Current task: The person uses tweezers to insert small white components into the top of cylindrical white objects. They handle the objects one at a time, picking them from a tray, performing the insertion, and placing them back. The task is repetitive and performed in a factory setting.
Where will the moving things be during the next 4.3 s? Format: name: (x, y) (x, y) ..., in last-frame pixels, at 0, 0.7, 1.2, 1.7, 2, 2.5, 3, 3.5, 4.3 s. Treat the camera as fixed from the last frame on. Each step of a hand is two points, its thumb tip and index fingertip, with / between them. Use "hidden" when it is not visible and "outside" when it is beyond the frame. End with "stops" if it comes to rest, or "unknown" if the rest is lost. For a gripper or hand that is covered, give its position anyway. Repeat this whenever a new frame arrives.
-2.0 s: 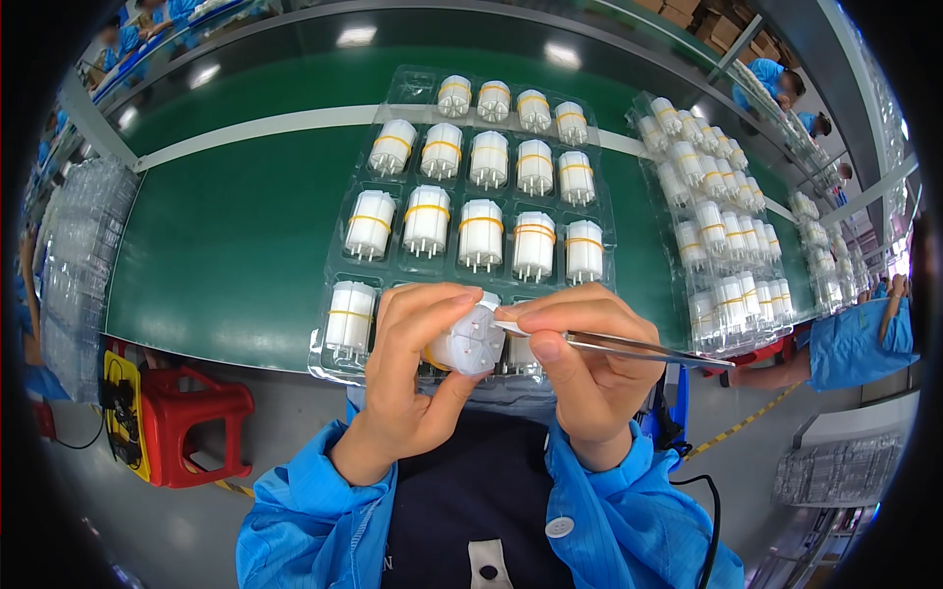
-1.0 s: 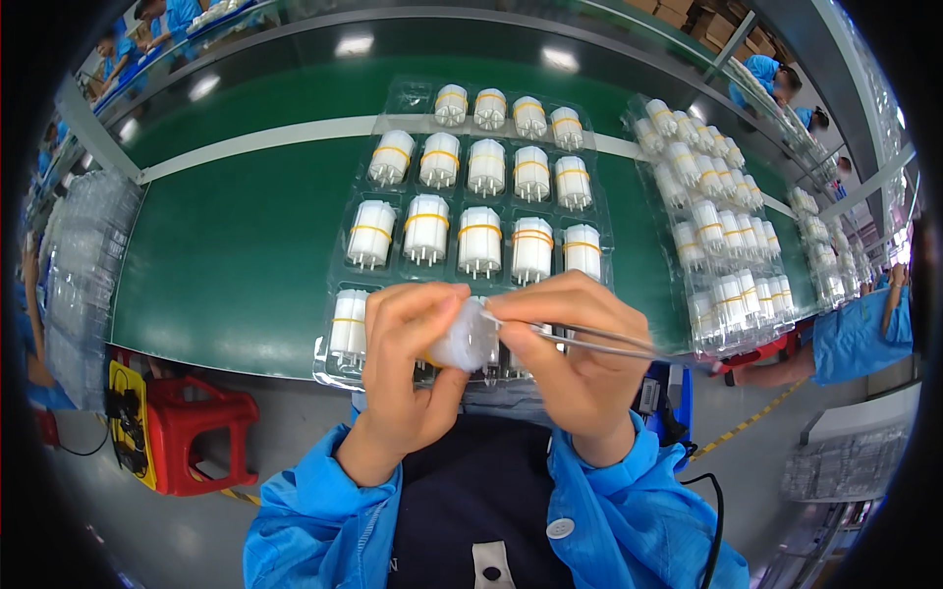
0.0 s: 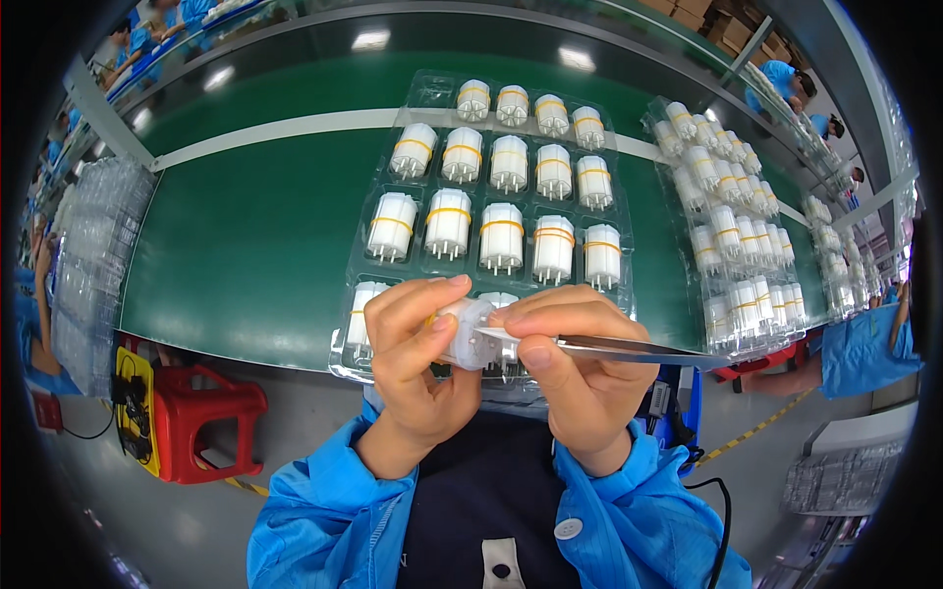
metal tweezers with white tips: (604, 348) (593, 351) (615, 337) (628, 354) (615, 360) (605, 378) (613, 336) (613, 338) (603, 349)
left hand: (474, 325)/(456, 317) (474, 328)/(466, 304) (500, 359)/(455, 308) (504, 367)/(465, 305) (501, 361)/(470, 303) (503, 371)/(475, 309) (501, 362)/(479, 303) (504, 364)/(478, 304) (493, 347)/(463, 299)
right hand: (507, 347)/(513, 321) (501, 344)/(503, 322) (531, 335)/(530, 308) (536, 350)/(541, 322) (511, 363)/(515, 334) (500, 382)/(508, 346) (519, 341)/(516, 317) (518, 340)/(517, 318) (510, 346)/(511, 317)

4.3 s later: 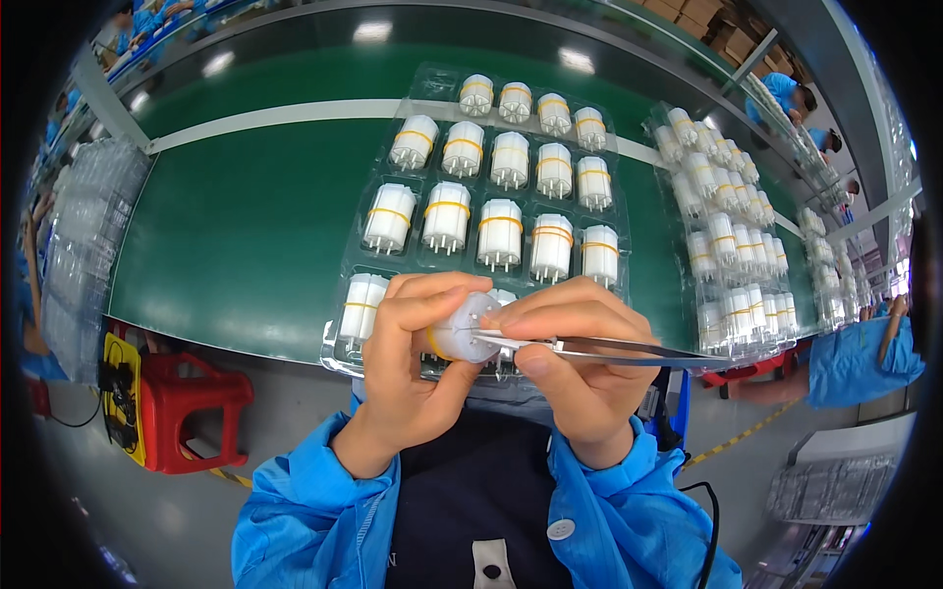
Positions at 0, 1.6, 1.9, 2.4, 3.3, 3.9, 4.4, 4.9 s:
metal tweezers with white tips: (604, 350) (702, 306) (736, 300) (686, 309) (648, 384) (696, 358) (626, 359) (615, 341)
white cylindrical bundle with yellow band: (466, 327) (473, 313) (463, 308) hidden hidden (428, 84) stops
white cylindrical bundle with yellow band: (476, 94) (476, 94) (476, 94) (476, 94) (508, 95) (472, 274) (487, 319) (482, 322)
left hand: (489, 345)/(463, 294) (495, 348)/(467, 275) (489, 344)/(462, 267) (494, 102)/(482, 74) (512, 107)/(501, 64) (497, 327)/(480, 220) (508, 337)/(487, 271) (488, 339)/(487, 278)
right hand: (510, 345)/(512, 315) (638, 303)/(632, 263) (712, 285)/(699, 259) (648, 285)/(655, 274) (613, 369)/(617, 347) (666, 338)/(666, 320) (530, 360)/(546, 316) (529, 346)/(534, 315)

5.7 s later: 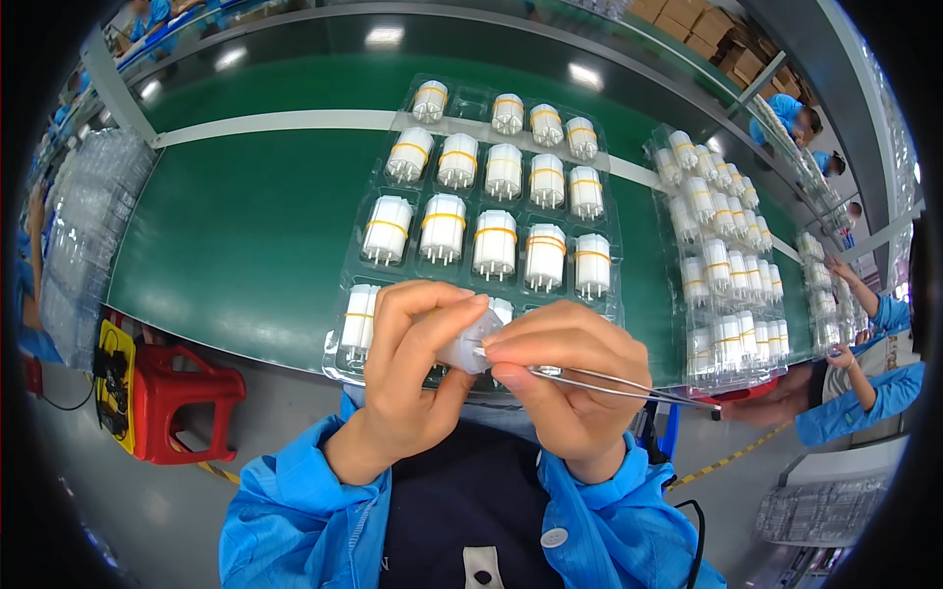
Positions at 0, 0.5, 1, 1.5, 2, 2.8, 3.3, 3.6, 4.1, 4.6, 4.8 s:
metal tweezers with white tips: (597, 381) (602, 368) (599, 367) (594, 367) (590, 359) (589, 357) (594, 361) (593, 363) (592, 367) (589, 348) (588, 352)
left hand: (469, 358)/(481, 300) (489, 382)/(489, 312) (482, 378)/(488, 313) (476, 346)/(454, 312) (464, 341)/(444, 318) (463, 338)/(449, 317) (469, 346)/(457, 321) (464, 346)/(458, 316) (460, 345)/(463, 316) (475, 357)/(447, 307) (474, 357)/(448, 310)
right hand: (494, 367)/(494, 347) (510, 369)/(514, 343) (505, 359)/(504, 339) (505, 362)/(513, 337) (501, 351)/(503, 332) (501, 351)/(502, 333) (507, 360)/(509, 341) (500, 354)/(502, 334) (496, 346)/(494, 330) (502, 345)/(509, 316) (499, 343)/(502, 321)

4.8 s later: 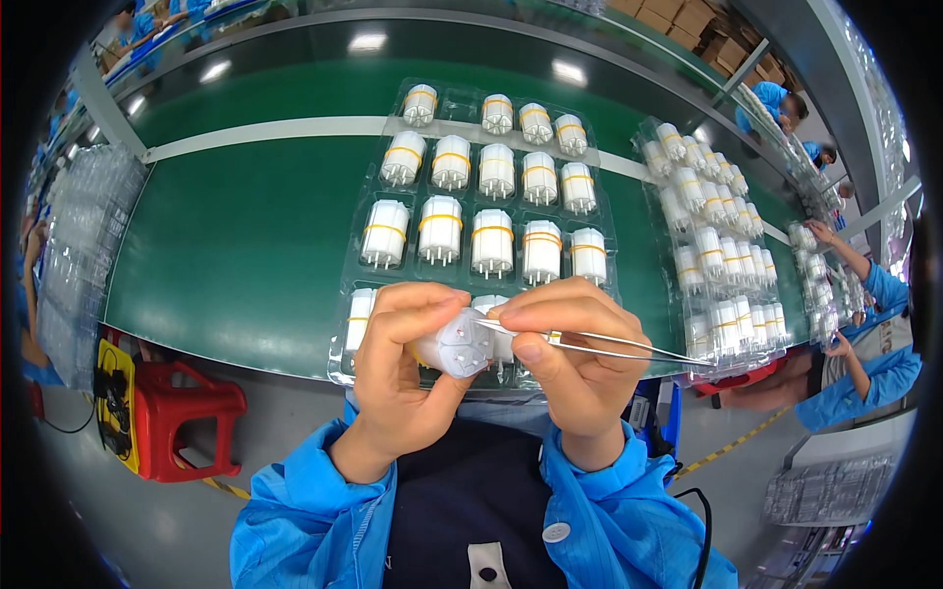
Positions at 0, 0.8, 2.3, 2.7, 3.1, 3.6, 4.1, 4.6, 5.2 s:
metal tweezers with white tips: (592, 342) (607, 324) (598, 331) (585, 337) (585, 338) (583, 354) (580, 341) stops
white cylindrical bundle with yellow band: (455, 342) (460, 340) (455, 335) (431, 327) (437, 331) (441, 332) (434, 326) stops
left hand: (478, 354)/(453, 309) (474, 357)/(457, 300) (465, 350)/(454, 301) (462, 341)/(417, 289) (456, 340)/(423, 297) (451, 335)/(431, 298) (449, 334)/(421, 293) (440, 332)/(429, 298) (438, 328)/(433, 301)
right hand: (506, 338)/(507, 316) (515, 331)/(514, 310) (499, 324)/(502, 310) (506, 338)/(508, 305) (500, 333)/(498, 309) (487, 333)/(486, 317) (499, 343)/(497, 320) stops

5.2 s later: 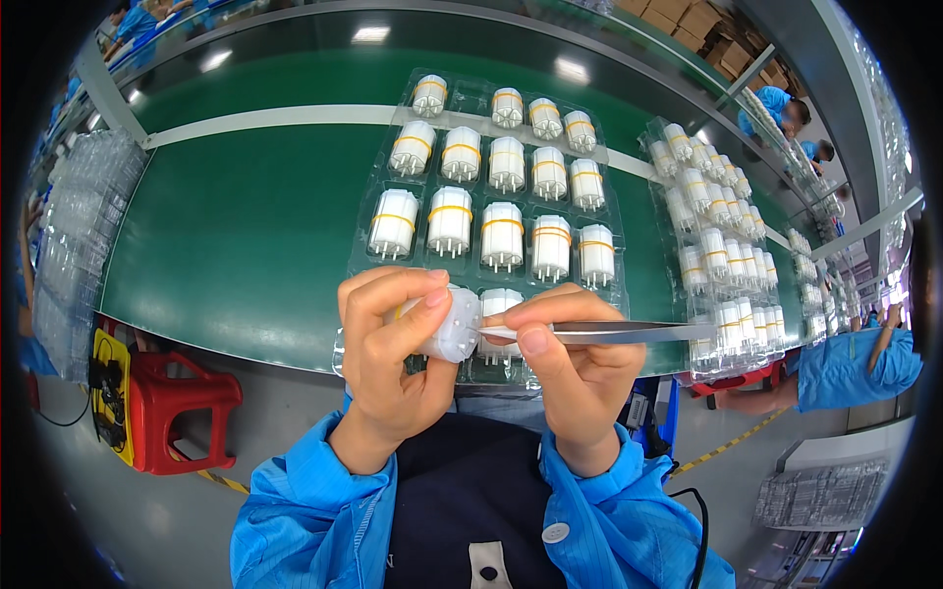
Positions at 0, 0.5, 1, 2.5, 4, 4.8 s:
metal tweezers with white tips: (597, 333) (598, 323) (595, 317) (591, 358) (599, 351) (604, 338)
left hand: (449, 321)/(450, 292) (451, 323)/(445, 292) (454, 320)/(442, 289) (488, 361)/(462, 284) (493, 367)/(473, 290) (490, 364)/(474, 285)
right hand: (513, 332)/(507, 315) (521, 321)/(512, 309) (524, 312)/(513, 303) (494, 365)/(493, 335) (507, 368)/(505, 347) (523, 356)/(517, 341)

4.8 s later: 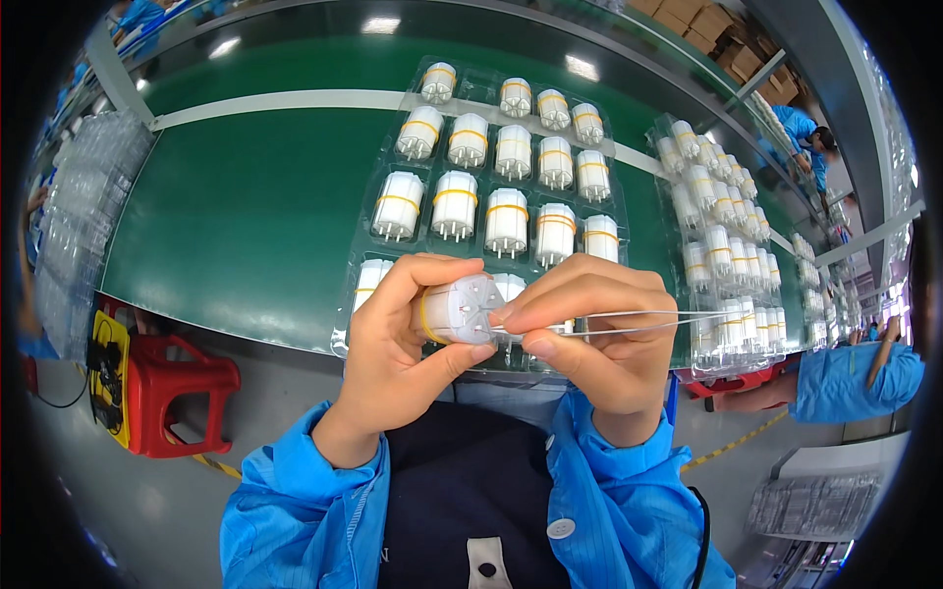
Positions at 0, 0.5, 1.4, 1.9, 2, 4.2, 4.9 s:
metal tweezers with white tips: (607, 322) (608, 341) (604, 336) (622, 303) (624, 304) (626, 353) (633, 347)
white cylindrical bundle with yellow band: (460, 309) (457, 305) (456, 305) (469, 318) (469, 319) (476, 290) (489, 331)
left hand: (490, 349)/(477, 267) (484, 344)/(471, 264) (476, 333)/(472, 262) (497, 357)/(488, 271) (497, 360)/(490, 273) (500, 343)/(462, 244) (503, 350)/(493, 282)
right hand: (524, 339)/(519, 322) (514, 350)/(504, 331) (503, 343)/(499, 325) (541, 339)/(535, 293) (543, 339)/(538, 294) (541, 359)/(552, 313) (554, 335)/(562, 306)

